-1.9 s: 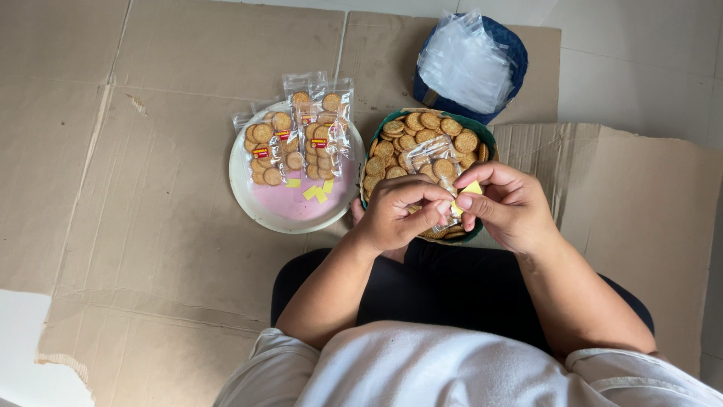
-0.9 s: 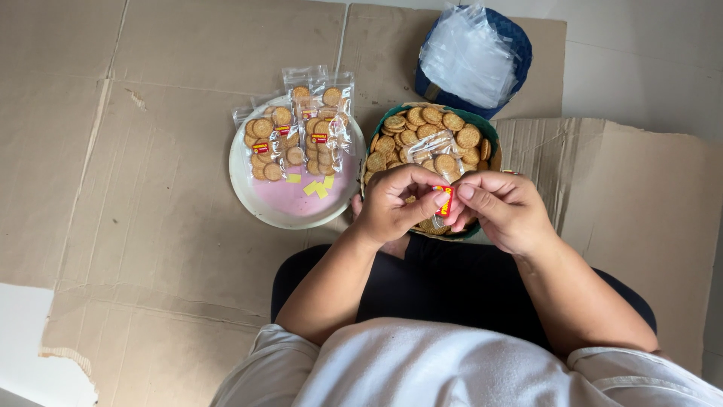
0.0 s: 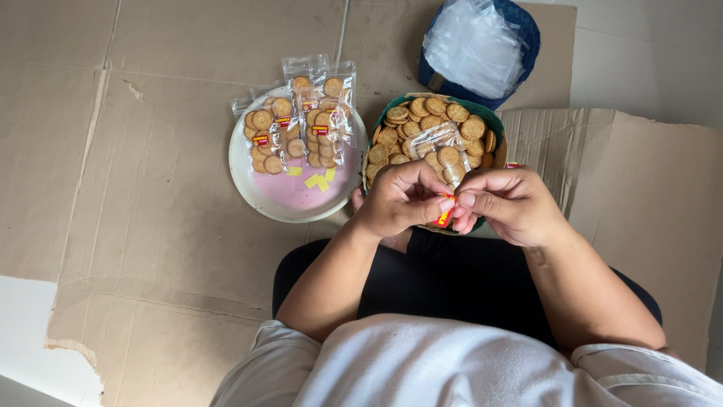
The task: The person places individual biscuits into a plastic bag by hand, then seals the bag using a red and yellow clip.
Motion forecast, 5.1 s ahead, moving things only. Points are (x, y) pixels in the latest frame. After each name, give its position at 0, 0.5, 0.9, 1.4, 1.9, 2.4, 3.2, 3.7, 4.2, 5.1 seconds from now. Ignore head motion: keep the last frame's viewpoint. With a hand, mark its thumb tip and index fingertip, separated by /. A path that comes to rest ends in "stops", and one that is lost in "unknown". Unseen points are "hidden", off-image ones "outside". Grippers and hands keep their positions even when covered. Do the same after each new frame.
red and yellow sticker label: (445, 211) (446, 211) (446, 212) (446, 213) (458, 194) (488, 201) (469, 219) (473, 220) (475, 222) (479, 206)
left hand: (448, 207)/(446, 193) (447, 205)/(445, 191) (447, 207)/(446, 193) (447, 208)/(446, 194) (460, 199)/(456, 173) (490, 192)/(494, 179) (472, 214)/(472, 205) (472, 216)/(477, 207) (473, 221)/(480, 211) (469, 207)/(479, 201)
right hand: (464, 198)/(464, 207) (465, 198)/(464, 205) (465, 198)/(463, 207) (464, 199)/(465, 210) (468, 194)/(471, 202) (496, 194)/(500, 187) (483, 210)/(482, 211) (484, 222)/(485, 220) (484, 223)/(486, 223) (480, 205)/(483, 212)

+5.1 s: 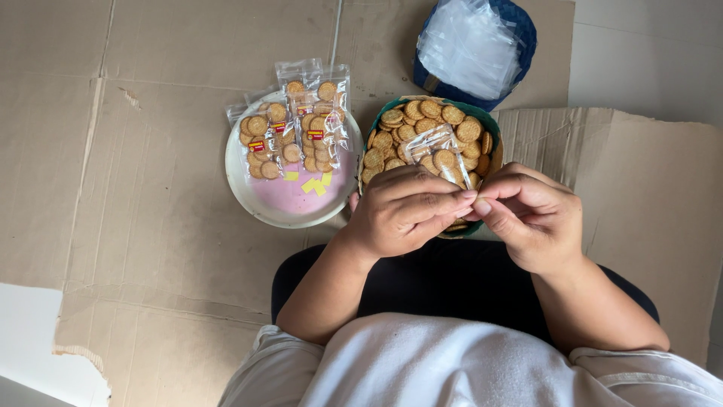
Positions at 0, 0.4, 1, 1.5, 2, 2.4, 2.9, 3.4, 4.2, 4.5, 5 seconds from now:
red and yellow sticker label: (473, 203) (474, 202) hidden hidden hidden hidden hidden (467, 198) (465, 183) (465, 187) (465, 190)
left hand: (463, 205)/(472, 199) (464, 205)/(470, 199) (464, 205)/(473, 199) (463, 205)/(472, 199) (464, 203)/(472, 198) (463, 203)/(472, 198) (464, 203)/(472, 198) (461, 197)/(466, 192) (454, 189)/(461, 190) (455, 197)/(457, 191) (456, 198)/(458, 196)
right hand: (474, 203)/(478, 209) (475, 200)/(477, 207) (475, 202)/(476, 209) (477, 203)/(478, 210) (476, 202)/(478, 209) (476, 203)/(478, 210) (475, 204)/(477, 209) (468, 198)/(476, 206) (472, 183)/(470, 185) (470, 186)/(468, 189) (469, 190)/(465, 192)

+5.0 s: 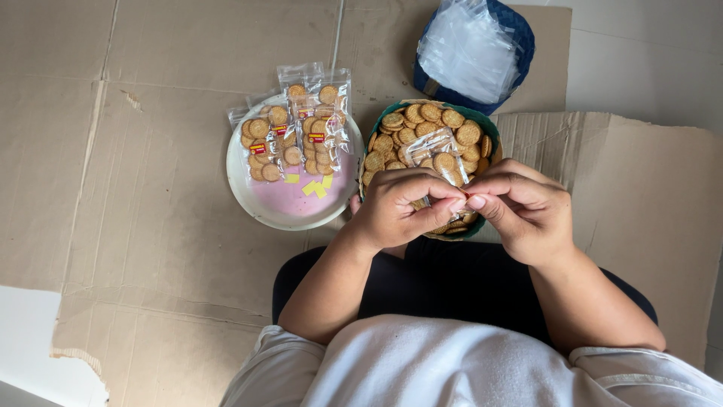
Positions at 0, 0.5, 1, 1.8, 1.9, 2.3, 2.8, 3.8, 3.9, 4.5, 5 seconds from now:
red and yellow sticker label: (465, 193) (463, 193) (458, 186) (362, 138) (371, 139) (405, 138) (450, 167) (446, 172) (445, 171) (483, 147) (474, 166)
clear zip bag of biscuits: (438, 163) (438, 163) (438, 163) (438, 163) (438, 163) (438, 163) (438, 163) (430, 176) (428, 173) (434, 157) (437, 164)
left hand: (457, 201)/(459, 199) (454, 199)/(457, 199) (449, 190)/(454, 193) (333, 147)/(338, 143) (344, 149)/(346, 148) (385, 149)/(386, 144) (451, 176)/(446, 175) (421, 188)/(404, 171) (417, 187)/(399, 165) (413, 165)/(414, 152) (418, 175)/(418, 148)
right hand: (469, 194)/(465, 196) (468, 194)/(465, 196) (469, 192)/(468, 194) (362, 187)/(359, 182) (357, 188)/(357, 182) (413, 155)/(414, 151) (457, 169)/(453, 181) (453, 177)/(453, 178) (453, 175)/(453, 176) (484, 155)/(496, 156) (473, 167)/(478, 163)

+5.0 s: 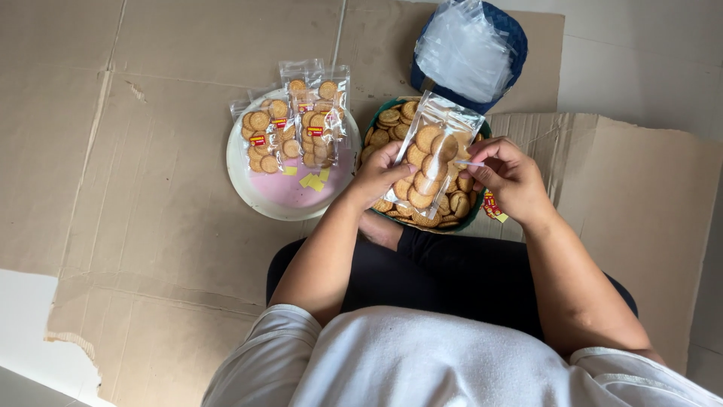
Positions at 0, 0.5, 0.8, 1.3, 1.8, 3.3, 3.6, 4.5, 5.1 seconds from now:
red and yellow sticker label: (470, 164) (459, 168) (455, 182) (455, 183) (445, 182) (438, 180) (439, 177) stops
clear zip bag of biscuits: (433, 158) (433, 168) (434, 173) (435, 170) (441, 177) (450, 171) (451, 168) (441, 162) (447, 162)
left hand: (415, 172)/(416, 146) (413, 181)/(421, 153) (418, 188)/(429, 163) (418, 185)/(429, 160) (423, 191)/(435, 168) (438, 185)/(438, 159) (434, 179)/(438, 157) (433, 159)/(425, 152) (436, 175)/(432, 143)
right hand: (469, 165)/(474, 161) (470, 171)/(475, 163) (461, 178)/(460, 179) (463, 188)/(459, 183) (456, 183)/(454, 158) (447, 174)/(456, 172) (446, 174)/(468, 157) (437, 163)/(454, 147) (437, 167)/(454, 144)

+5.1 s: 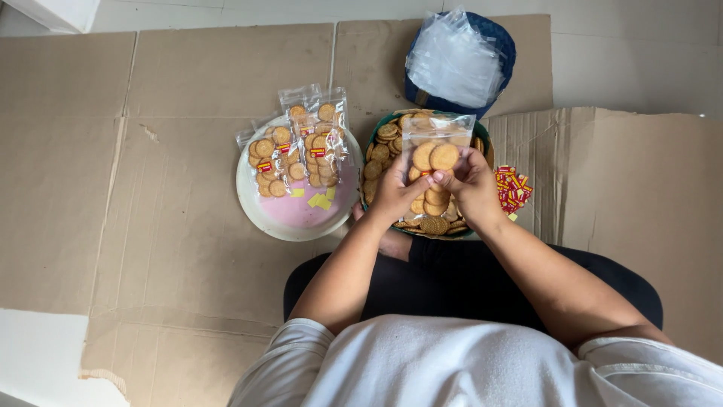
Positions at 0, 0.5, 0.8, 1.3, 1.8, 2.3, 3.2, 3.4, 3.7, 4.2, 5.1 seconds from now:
red and yellow sticker label: (433, 181) (430, 182) (430, 194) (432, 201) (427, 204) (423, 204) (412, 194) stops
clear zip bag of biscuits: (435, 168) (427, 176) (430, 184) (431, 194) (429, 198) (423, 197) (414, 184) (412, 183) (409, 182) (413, 184) (415, 186)
left hand: (432, 181)/(425, 150) (431, 179)/(424, 159) (430, 185)/(422, 170) (432, 189)/(432, 173) (433, 184)/(433, 173) (420, 167)/(421, 165) (406, 156)/(405, 159) (405, 154)/(405, 157) (398, 152)/(399, 154) (405, 154)/(405, 153) (405, 155)/(404, 156)
right hand: (433, 173)/(448, 150) (442, 175)/(443, 161) (428, 183)/(440, 174) (439, 164)/(440, 165) (440, 172)/(440, 164) (430, 164)/(431, 161) (411, 190)/(427, 178) (408, 193)/(426, 181) (419, 181)/(422, 178) (407, 191)/(422, 179) (403, 196)/(420, 184)

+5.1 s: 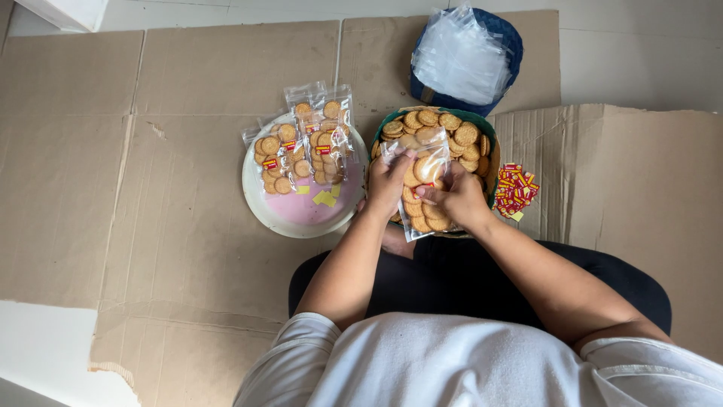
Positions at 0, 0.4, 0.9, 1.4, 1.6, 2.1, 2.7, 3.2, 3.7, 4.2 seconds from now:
red and yellow sticker label: (423, 190) (419, 187) (424, 195) (439, 200) (444, 205) (444, 208) (450, 167) (439, 163) (447, 187) (447, 187)
clear zip bag of biscuits: (421, 183) (420, 182) (425, 190) (443, 206) (447, 206) (442, 203) (448, 165) (439, 159) (447, 177) (447, 178)
left hand: (411, 152)/(410, 153) (407, 150)/(409, 151) (424, 159)/(421, 158) (419, 157)/(422, 159) (428, 159)/(430, 161) (436, 166)/(437, 171) (455, 178)/(448, 159) (435, 168)/(434, 150) (442, 188)/(445, 169) (443, 180)/(446, 170)
right hand: (409, 193)/(426, 180) (431, 164)/(431, 175) (422, 154)/(429, 160) (454, 141)/(444, 159) (438, 155)/(448, 161) (434, 165)/(449, 168) (450, 142)/(459, 149) (446, 150)/(450, 160) (467, 132)/(464, 139) (461, 152)/(467, 144)

